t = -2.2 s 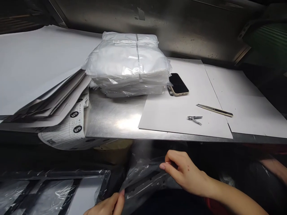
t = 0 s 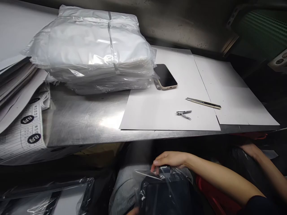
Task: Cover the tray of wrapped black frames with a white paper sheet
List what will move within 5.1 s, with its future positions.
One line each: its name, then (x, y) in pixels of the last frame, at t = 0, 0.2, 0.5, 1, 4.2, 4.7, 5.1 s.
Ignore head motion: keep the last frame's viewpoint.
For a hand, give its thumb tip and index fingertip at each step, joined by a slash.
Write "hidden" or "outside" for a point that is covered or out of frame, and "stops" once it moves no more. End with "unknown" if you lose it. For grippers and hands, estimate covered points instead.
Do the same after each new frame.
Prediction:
black plastic frame: (162, 192) (160, 195) (162, 193) (142, 193) outside outside hidden
right hand: (151, 165)/(151, 172) (149, 165)/(150, 173) (163, 160)/(165, 169) (159, 201)/(152, 165) unknown

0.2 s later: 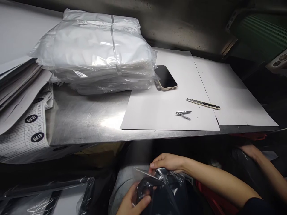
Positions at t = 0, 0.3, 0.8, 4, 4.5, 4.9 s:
black plastic frame: (161, 193) (162, 192) (142, 191) outside outside hidden
right hand: (149, 165)/(150, 173) (163, 160)/(165, 168) (159, 200)/(152, 165) unknown

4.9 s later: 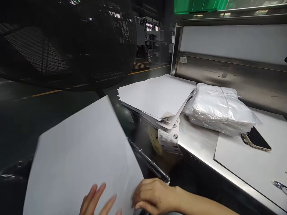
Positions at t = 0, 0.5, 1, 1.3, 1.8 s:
white paper sheet: (83, 164) (98, 179) (94, 176) (102, 165) (108, 164)
right hand: (133, 213)/(133, 209) (145, 195)/(145, 189) (147, 194)/(149, 190) stops

